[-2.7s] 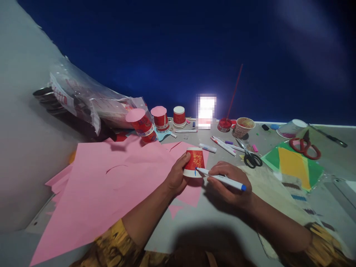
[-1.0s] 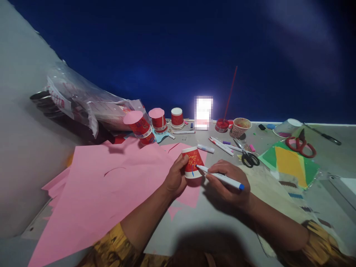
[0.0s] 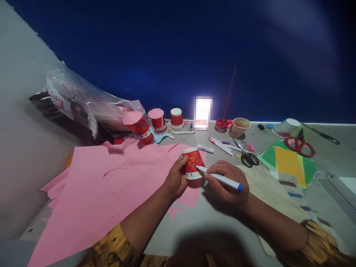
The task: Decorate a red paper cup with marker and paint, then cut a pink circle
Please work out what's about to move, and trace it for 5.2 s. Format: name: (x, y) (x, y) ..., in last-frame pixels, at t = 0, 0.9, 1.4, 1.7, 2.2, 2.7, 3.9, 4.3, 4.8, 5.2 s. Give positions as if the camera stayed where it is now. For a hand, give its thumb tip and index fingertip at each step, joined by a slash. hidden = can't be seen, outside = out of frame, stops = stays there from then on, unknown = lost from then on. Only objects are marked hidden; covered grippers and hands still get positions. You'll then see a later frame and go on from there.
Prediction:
white marker with blue tip: (219, 177) (220, 177) (221, 177) (222, 178) (222, 177) (223, 178) (223, 178) (224, 180) stops
right hand: (208, 174)/(206, 175) (209, 174)/(208, 176) (209, 174)/(209, 176) (210, 174)/(210, 176) (210, 174)/(210, 176) (211, 174)/(210, 176) (211, 174)/(210, 176) (212, 176)/(210, 180) stops

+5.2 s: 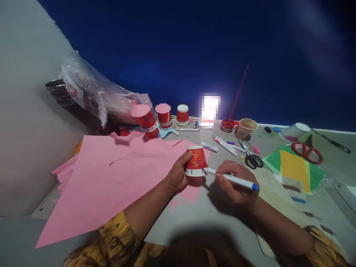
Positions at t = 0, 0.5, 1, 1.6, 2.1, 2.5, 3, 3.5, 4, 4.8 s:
left hand: (193, 150)/(198, 153) (194, 150)/(197, 153) (192, 150)/(197, 152) (197, 154)/(198, 154) (199, 155)/(198, 154) stops

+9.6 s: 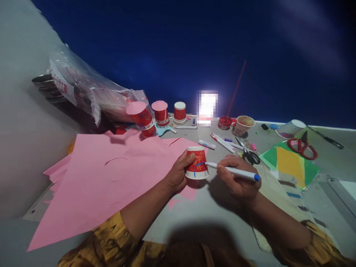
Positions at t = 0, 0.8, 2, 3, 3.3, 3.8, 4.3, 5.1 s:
white marker with blue tip: (233, 171) (234, 169) (227, 171) (226, 171) (228, 172) (226, 173) (226, 175) (229, 178)
left hand: (196, 153)/(198, 154) (189, 145)/(202, 155) (191, 146)/(197, 151) stops
right hand: (219, 165)/(217, 171) (220, 165)/(219, 166) (216, 165)/(213, 167) (216, 166)/(212, 169) (216, 166)/(213, 169) (215, 168)/(210, 171) (214, 170)/(210, 172) (215, 172)/(212, 176)

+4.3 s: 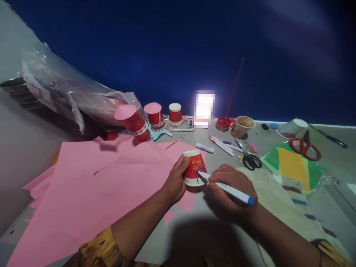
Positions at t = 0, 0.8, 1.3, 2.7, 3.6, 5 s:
right hand: (212, 181)/(208, 183) (214, 183)/(210, 188) (215, 184)/(213, 191) (216, 181)/(214, 188) stops

